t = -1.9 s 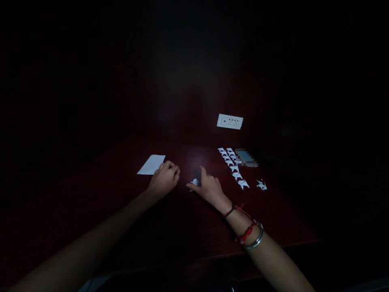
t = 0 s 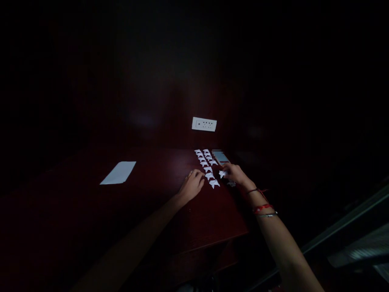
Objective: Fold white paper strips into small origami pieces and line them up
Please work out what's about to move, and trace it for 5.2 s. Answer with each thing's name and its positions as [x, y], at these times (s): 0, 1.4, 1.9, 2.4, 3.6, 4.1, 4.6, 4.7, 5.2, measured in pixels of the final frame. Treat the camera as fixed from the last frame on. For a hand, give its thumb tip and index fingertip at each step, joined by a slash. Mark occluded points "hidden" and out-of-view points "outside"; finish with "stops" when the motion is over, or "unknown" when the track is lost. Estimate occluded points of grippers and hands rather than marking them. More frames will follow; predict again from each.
small white origami piece: [223, 174] [211, 172] [213, 170] [214, 168] [218, 169] stops
left hand: [203, 180]/[206, 177] [118, 175]/[121, 169] [174, 171]/[176, 167] [202, 171]/[203, 168] [148, 186]/[152, 183] [158, 190]/[163, 187] [176, 193]/[179, 192] stops
right hand: [225, 178]/[221, 168] [162, 182]/[158, 180] unknown

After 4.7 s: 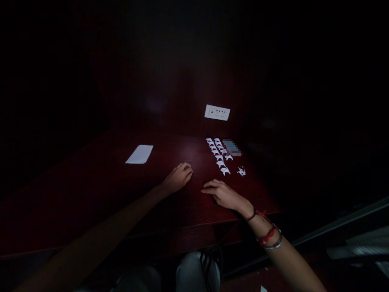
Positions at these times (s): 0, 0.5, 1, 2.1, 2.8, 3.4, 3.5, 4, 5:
left hand: [192, 174]/[194, 174] [192, 175]/[193, 175] [192, 175]/[193, 174] [207, 176]/[209, 175] [211, 171]/[214, 170] [210, 171]/[213, 170] [209, 171]/[213, 170] [209, 171]/[212, 171] [198, 166]/[201, 165]
right hand: [213, 193]/[201, 192] [215, 196]/[203, 196] [220, 195]/[206, 192] [234, 189]/[224, 183] [235, 185]/[226, 179] [246, 173]/[243, 172] [246, 171]/[243, 171] [242, 174]/[241, 162] [240, 161]/[241, 159]

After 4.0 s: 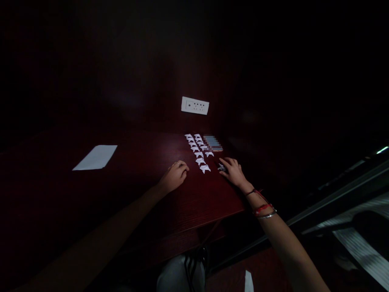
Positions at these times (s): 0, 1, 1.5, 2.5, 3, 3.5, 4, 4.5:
stack of white paper strips: [96, 157] [96, 157] [96, 157] [96, 157] [98, 159] [92, 157] [106, 160] [109, 160]
white paper strip: hidden hidden hidden hidden hidden [100, 165] [155, 161] [156, 167]
left hand: [186, 172]/[190, 171] [173, 167]/[177, 166] [154, 166]/[158, 165] [151, 167]/[156, 164] [96, 166]/[92, 160] [87, 156]/[96, 146] [106, 167]/[108, 158] [107, 165]/[107, 152]
right hand: [222, 172]/[221, 160] [219, 158]/[221, 156] [204, 166]/[202, 162] [205, 172]/[202, 167] [154, 170]/[153, 165] [119, 157]/[119, 137] [162, 164]/[164, 152] [166, 173]/[165, 159]

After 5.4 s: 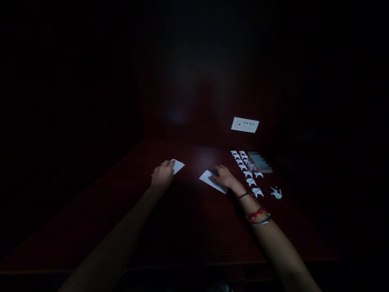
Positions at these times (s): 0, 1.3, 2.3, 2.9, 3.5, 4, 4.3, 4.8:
white paper strip: [213, 182] [219, 189] [219, 191] stops
left hand: [174, 169]/[176, 162] [207, 190]/[212, 186] [205, 190]/[211, 185] [204, 191]/[209, 185] [203, 188]/[209, 182] stops
right hand: [212, 177]/[211, 168] [223, 184]/[223, 175] [222, 185]/[216, 180] [221, 188]/[212, 183] stops

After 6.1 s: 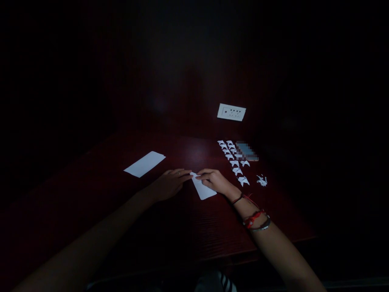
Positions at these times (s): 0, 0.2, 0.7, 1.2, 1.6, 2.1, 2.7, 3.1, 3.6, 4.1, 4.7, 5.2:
left hand: [181, 184]/[193, 177] [181, 184]/[193, 177] [181, 184]/[194, 177] [181, 184]/[194, 177] [181, 185]/[194, 177] [181, 184]/[194, 178] [182, 184]/[193, 178] [185, 183]/[192, 179] [188, 181]/[190, 179] [190, 179]/[191, 180] [183, 172]/[184, 175] [178, 173]/[179, 174]
right hand: [204, 181]/[195, 178] [203, 181]/[194, 179] [203, 182]/[195, 181] [203, 182]/[196, 182] [206, 182]/[195, 181] [208, 184]/[194, 181] [211, 184]/[201, 182] [210, 178]/[204, 176] [201, 182]/[198, 179] [199, 179]/[196, 180] [208, 174]/[205, 172] [206, 174]/[204, 176]

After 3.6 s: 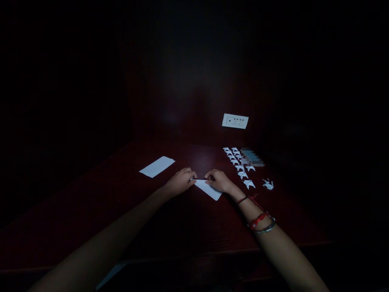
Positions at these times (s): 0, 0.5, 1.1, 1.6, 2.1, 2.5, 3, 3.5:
white paper strip: [208, 189] [209, 190] [204, 182] [208, 183] [205, 184] [203, 179] [199, 182] [198, 182]
left hand: [196, 181]/[197, 179] [198, 178]/[199, 179] [192, 172]/[192, 175] [188, 173]/[188, 174] [194, 178]/[198, 175] [193, 183]/[198, 181] stops
right hand: [207, 182]/[205, 180] [206, 179]/[203, 180] [214, 174]/[211, 172] [212, 174]/[210, 176] [209, 179]/[205, 174] [214, 179]/[210, 171] [210, 183]/[202, 180] [208, 185]/[201, 183]

